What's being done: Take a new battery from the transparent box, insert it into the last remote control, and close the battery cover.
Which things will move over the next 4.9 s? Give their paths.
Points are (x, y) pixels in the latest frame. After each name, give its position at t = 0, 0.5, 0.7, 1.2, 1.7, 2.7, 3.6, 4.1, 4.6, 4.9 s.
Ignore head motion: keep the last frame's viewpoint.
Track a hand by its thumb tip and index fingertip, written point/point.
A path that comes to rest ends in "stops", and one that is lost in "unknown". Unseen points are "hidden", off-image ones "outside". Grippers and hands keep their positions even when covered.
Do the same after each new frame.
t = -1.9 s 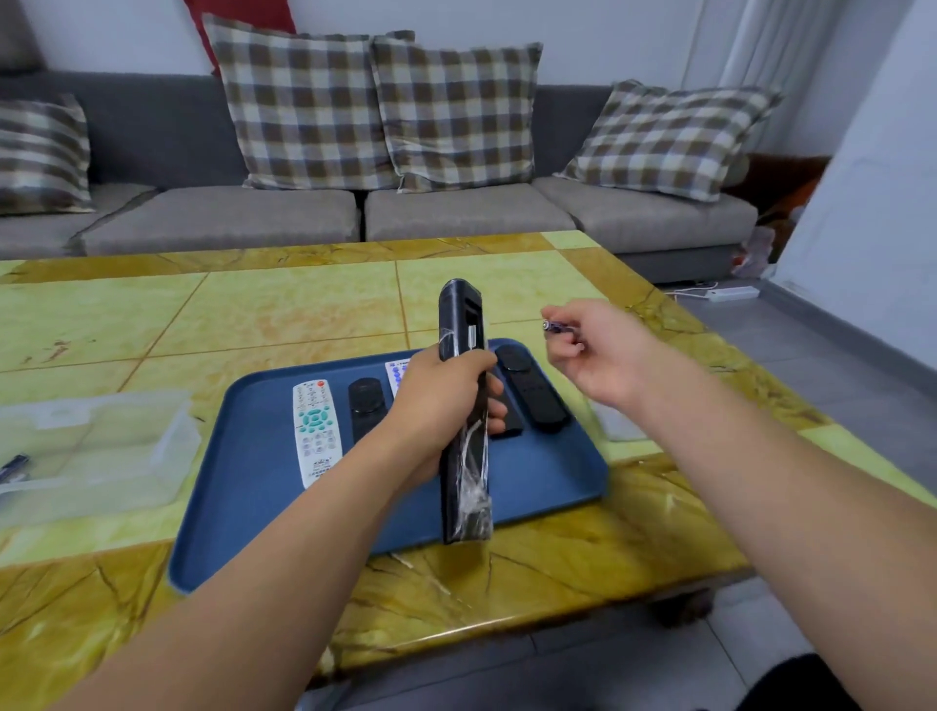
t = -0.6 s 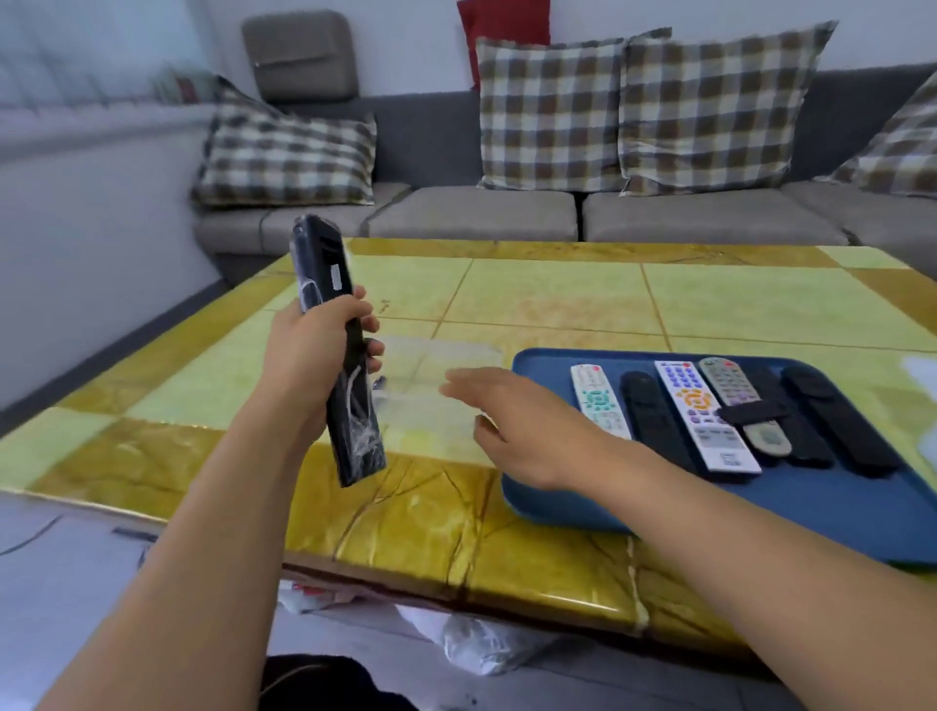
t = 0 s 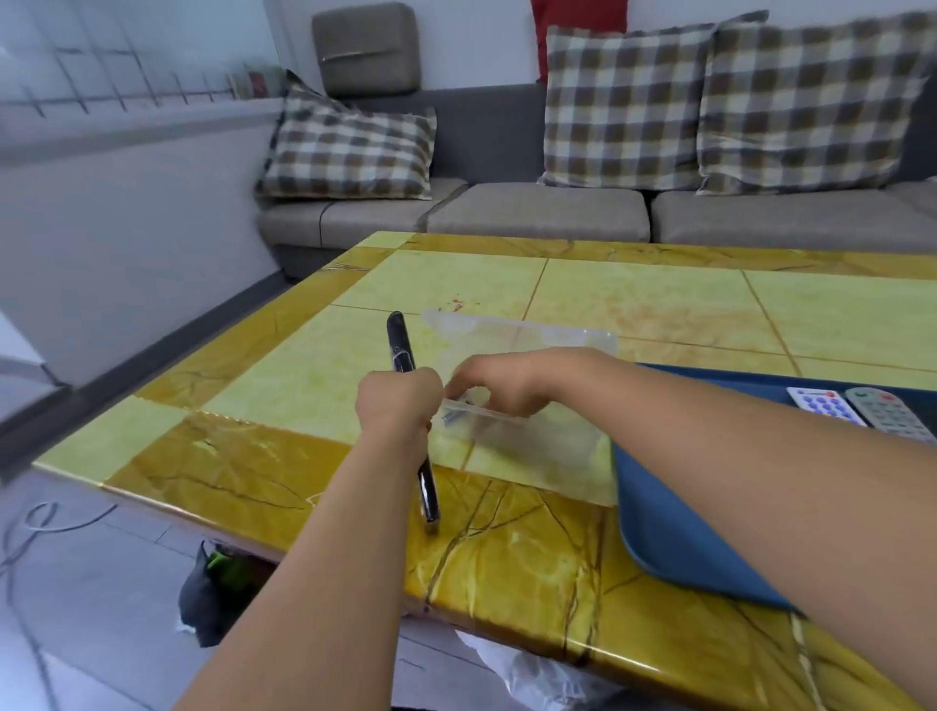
long black remote in plastic wrap: (414, 421) (415, 427) (423, 425) (423, 416) (426, 417) (809, 435) (907, 477) (910, 485) (916, 483) outside
purple battery: hidden hidden hidden hidden (466, 380) (914, 392) outside outside hidden hidden
purple battery: hidden hidden hidden hidden (471, 370) outside outside outside outside outside
left hand: (423, 386)/(418, 388) (423, 395)/(418, 393) (427, 395)/(422, 392) (423, 390)/(418, 388) (424, 391)/(415, 388) (908, 396)/(870, 375) (887, 326)/outside (914, 333)/outside (912, 359)/outside (929, 336)/outside
right hand: (485, 415)/(448, 395) (505, 398)/(499, 401) (499, 412)/(493, 412) (498, 422)/(486, 440) (478, 386)/(468, 376) (929, 384)/(924, 355) outside outside (932, 376)/(934, 350) (936, 372)/outside

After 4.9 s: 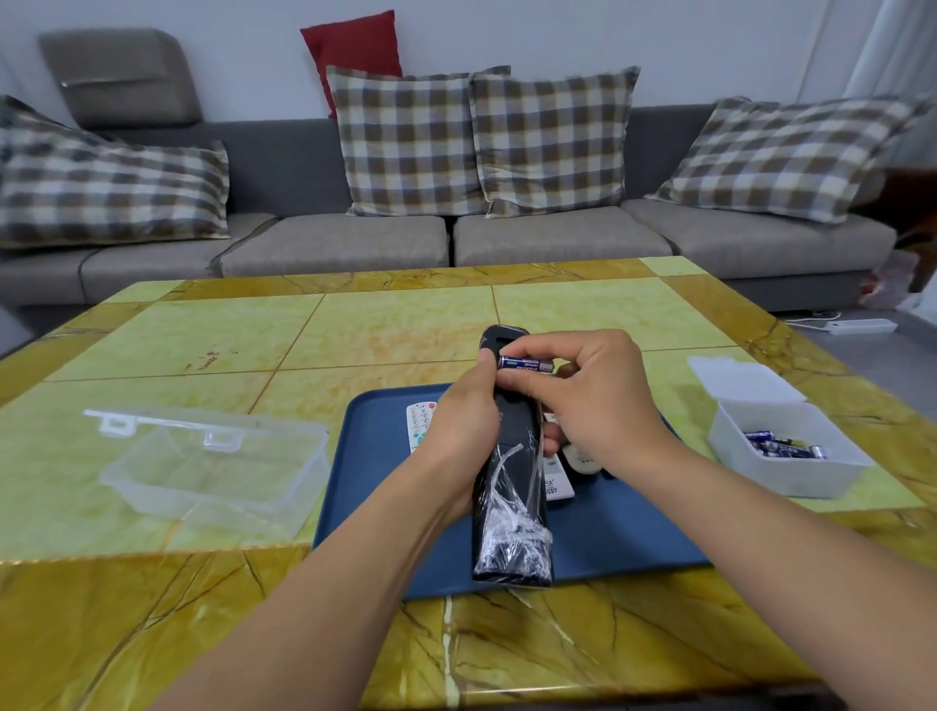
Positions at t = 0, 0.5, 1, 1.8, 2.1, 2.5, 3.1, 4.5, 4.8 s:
long black remote in plastic wrap: (512, 456) (519, 470) (493, 461) (496, 459) (501, 461) (497, 457) (461, 465) (486, 444) (494, 450)
black battery cover: (571, 432) (571, 432) (571, 432) (571, 432) (571, 432) (568, 432) (564, 433) (495, 364) (497, 359)
purple battery: hidden hidden (501, 368) (510, 371) (507, 368) (504, 365) (475, 384) hidden hidden
purple battery: (526, 364) (559, 357) (554, 344) (531, 371) (520, 375) (506, 379) (487, 385) hidden hidden
left hand: (493, 347)/(550, 386) (540, 367)/(561, 389) (503, 380)/(520, 386) (501, 385)/(527, 386) (507, 386)/(526, 381) (513, 381)/(520, 380) (482, 395)/(493, 404) (487, 362)/(500, 360) (496, 359)/(507, 359)
right hand: (502, 373)/(505, 361) (522, 370)/(528, 351) (558, 338)/(548, 342) (534, 346)/(543, 341) (518, 357)/(522, 346) (520, 365)/(519, 368) (577, 433)/(557, 416) (504, 378)/(502, 377) (504, 375)/(502, 374)

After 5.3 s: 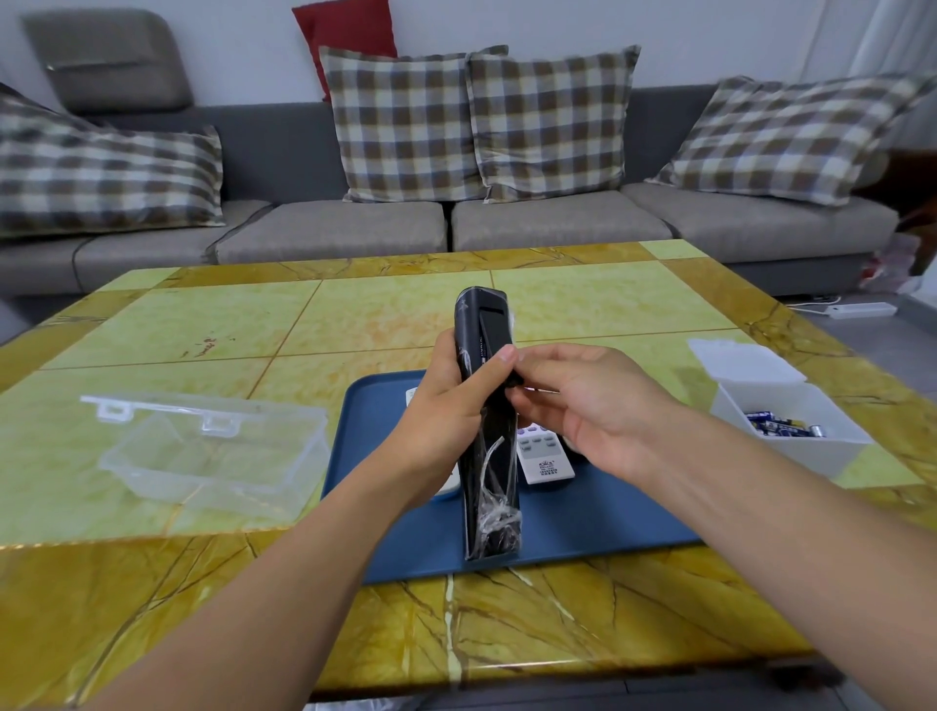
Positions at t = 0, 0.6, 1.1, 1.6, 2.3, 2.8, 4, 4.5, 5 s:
long black remote in plastic wrap: (489, 425) (491, 430) (489, 429) (460, 400) (369, 439) (358, 454) stops
black battery cover: (495, 337) (497, 342) (506, 338) (490, 319) hidden hidden hidden hidden hidden
transparent lidded box: (214, 457) (214, 457) (214, 457) (214, 457) (214, 457) (253, 467) (238, 437) stops
left hand: (511, 348)/(508, 336) (520, 379)/(508, 345) (510, 369)/(526, 331) (480, 368)/(493, 315) (263, 378)/(255, 376) (257, 394)/(248, 403) (545, 377)/(534, 362) (712, 445)/(636, 337) (752, 470)/(750, 422)
right hand: (505, 360)/(503, 361) (502, 360)/(513, 366) (502, 335)/(497, 344) (470, 337)/(475, 331) (373, 484)/(358, 459) (258, 504)/(267, 411) (760, 307)/(759, 312) (771, 387)/(744, 360) (763, 406)/(741, 383)

